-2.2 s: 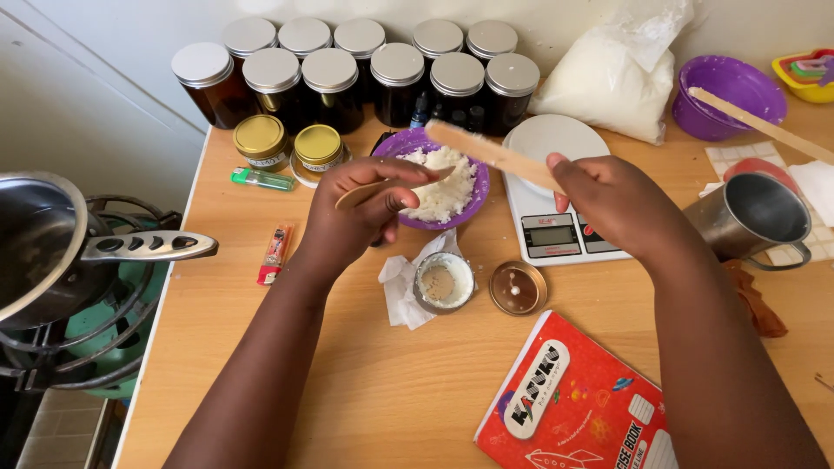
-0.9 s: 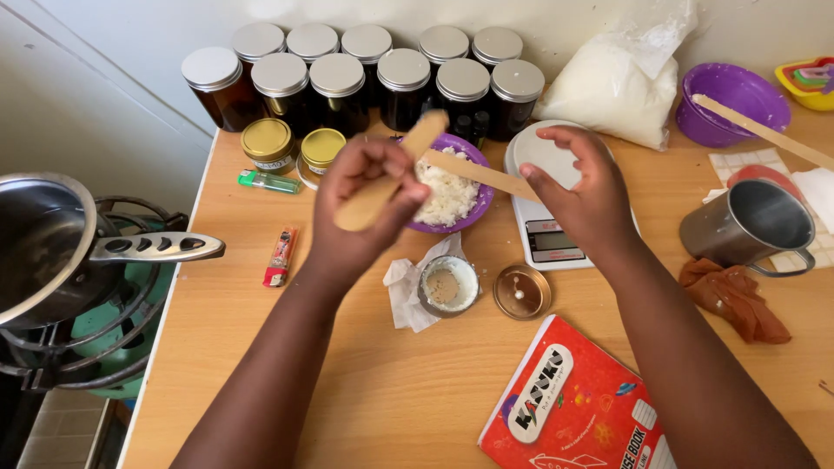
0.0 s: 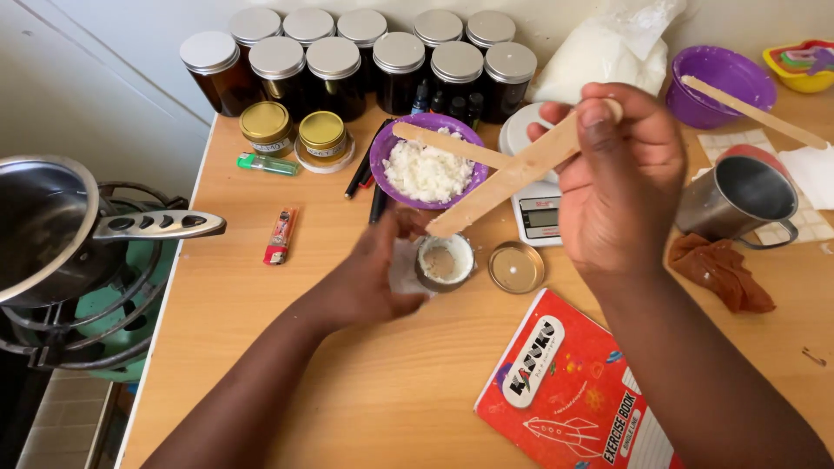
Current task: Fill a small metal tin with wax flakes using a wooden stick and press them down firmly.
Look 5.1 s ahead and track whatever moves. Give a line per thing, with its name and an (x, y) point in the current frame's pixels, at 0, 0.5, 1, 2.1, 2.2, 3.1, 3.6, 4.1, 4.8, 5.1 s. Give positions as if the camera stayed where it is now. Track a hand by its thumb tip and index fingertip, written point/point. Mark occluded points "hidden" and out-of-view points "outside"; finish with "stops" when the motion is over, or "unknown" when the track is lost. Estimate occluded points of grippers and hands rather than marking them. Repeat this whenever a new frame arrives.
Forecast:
wooden craft stick: (524, 168) (522, 187) (509, 200) (495, 227) (492, 227) (498, 206) (489, 227) (485, 210) (495, 209) (501, 209)
left hand: (428, 298)/(426, 227) (461, 313)/(444, 234) (463, 301)/(451, 227) (467, 299)/(456, 234) (467, 299)/(456, 234) (461, 296)/(452, 222) (460, 296)/(457, 233) (462, 295)/(454, 231) (462, 303)/(451, 217) (460, 293)/(455, 226)
right hand: (589, 113)/(593, 99) (567, 111)/(541, 118) (588, 146)/(513, 198) (563, 204)/(519, 249) (548, 208)/(515, 249) (553, 140)/(524, 206) (545, 210)/(499, 237) (533, 177)/(498, 220) (545, 154)/(523, 220) (569, 160)/(531, 223)

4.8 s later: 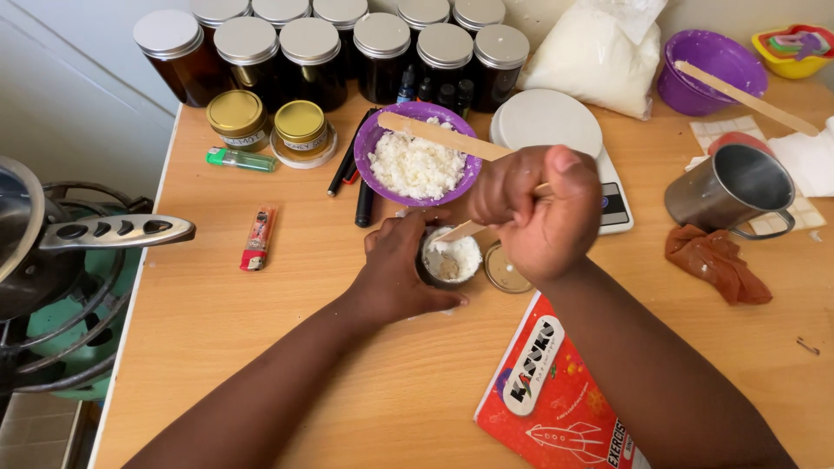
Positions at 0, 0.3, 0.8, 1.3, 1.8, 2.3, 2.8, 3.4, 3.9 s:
wooden craft stick: (502, 211) (509, 211) (520, 202) (494, 215) (482, 209) (484, 221) (506, 213) (522, 205) (508, 216)
right hand: (559, 148)/(532, 222) (589, 155)/(541, 226) (596, 139)/(555, 202) (548, 193)/(511, 236) (534, 160)/(502, 212) (532, 170)/(511, 235) (582, 157)/(537, 226) (602, 137)/(547, 213) (584, 177)/(532, 232)

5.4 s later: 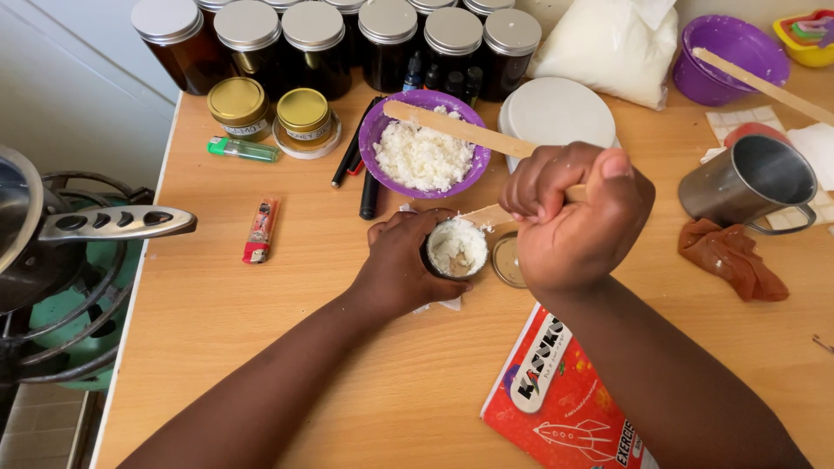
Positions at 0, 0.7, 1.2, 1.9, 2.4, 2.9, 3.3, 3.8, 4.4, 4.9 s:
wooden craft stick: (525, 206) (509, 215) (495, 202) (517, 199) (501, 221) (529, 197) (488, 240) (497, 199) (497, 243) (493, 199)
right hand: (614, 151)/(556, 217) (582, 181)/(533, 230) (559, 152)/(517, 208) (608, 123)/(556, 198) (561, 191)/(542, 241) (611, 122)/(565, 194) (533, 234)/(499, 261) (551, 129)/(528, 199) (540, 259)/(513, 275) (545, 129)/(524, 195)

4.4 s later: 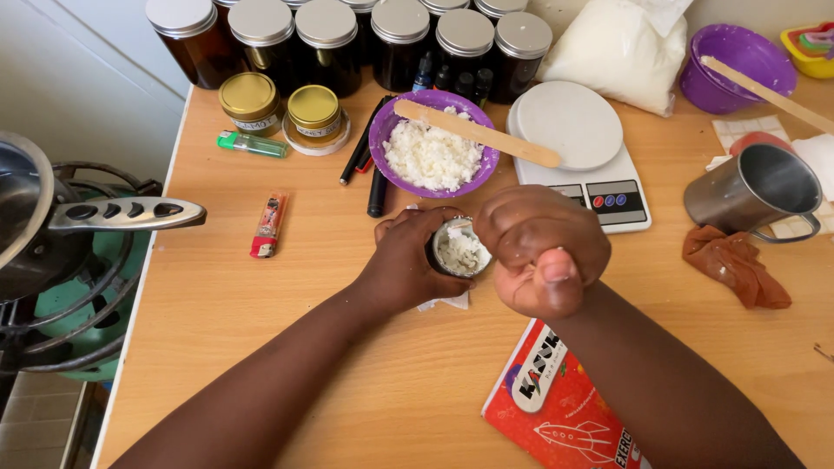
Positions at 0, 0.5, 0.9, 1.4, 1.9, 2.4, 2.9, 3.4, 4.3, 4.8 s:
wooden craft stick: (508, 244) (503, 200) (527, 205) (489, 231) (512, 193) (519, 212) (492, 211) (505, 238) (499, 209) (524, 206)
right hand: (553, 260)/(523, 276) (557, 132)/(534, 197) (611, 141)/(554, 213) (510, 214)/(492, 251) (583, 111)/(550, 180) (606, 174)/(554, 231) (533, 195)/(512, 232) (543, 239)/(528, 273) (559, 161)/(520, 218) (615, 146)/(555, 213)

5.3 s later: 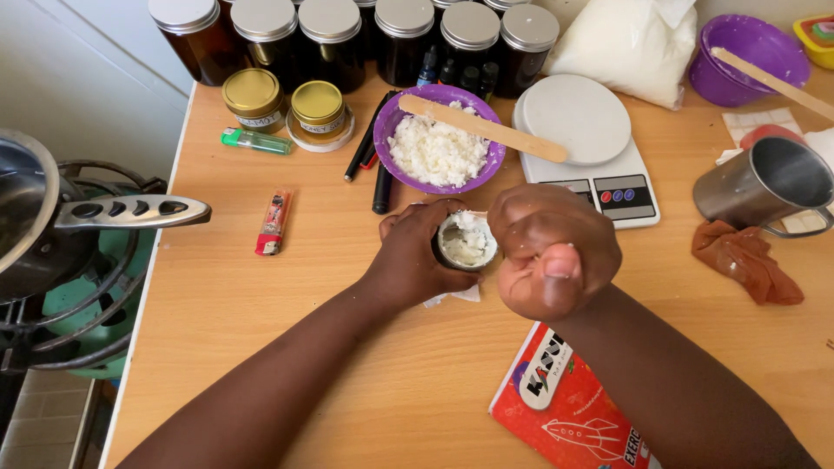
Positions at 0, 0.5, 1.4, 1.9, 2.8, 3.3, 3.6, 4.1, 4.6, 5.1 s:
wooden craft stick: (513, 234) (511, 231) (519, 221) (522, 217) (527, 204) (498, 221) (545, 195) (534, 207) (519, 215) (539, 199)
right hand: (557, 246)/(521, 273) (554, 244)/(525, 259) (567, 218)/(534, 247) (573, 211)/(539, 243) (597, 180)/(551, 222) (528, 194)/(508, 242) (639, 133)/(581, 198) (625, 177)/(565, 221) (574, 206)/(538, 234) (632, 150)/(574, 212)

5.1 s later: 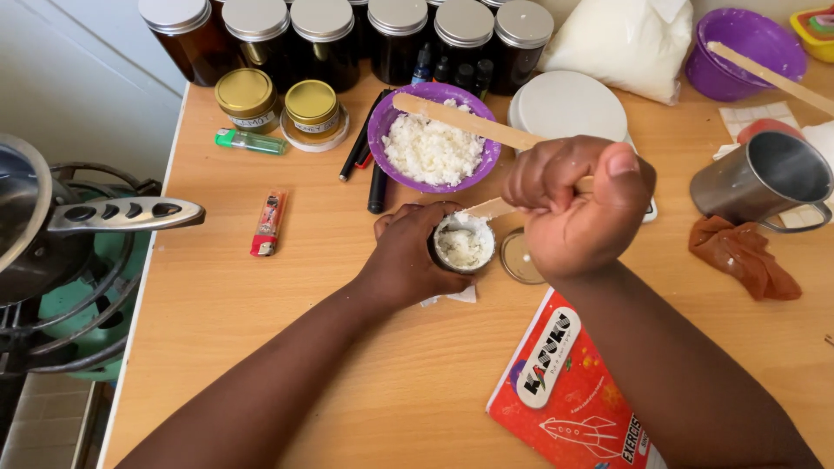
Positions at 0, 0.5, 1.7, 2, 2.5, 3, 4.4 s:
wooden craft stick: (532, 198) (514, 221) (520, 196) (512, 223) (492, 240) (531, 195) (507, 240)
right hand: (625, 148)/(567, 210) (583, 226)/(538, 251) (595, 141)/(553, 205) (586, 217)/(536, 251) (517, 239)/(493, 252) (624, 128)/(575, 201) (557, 255)/(527, 274)

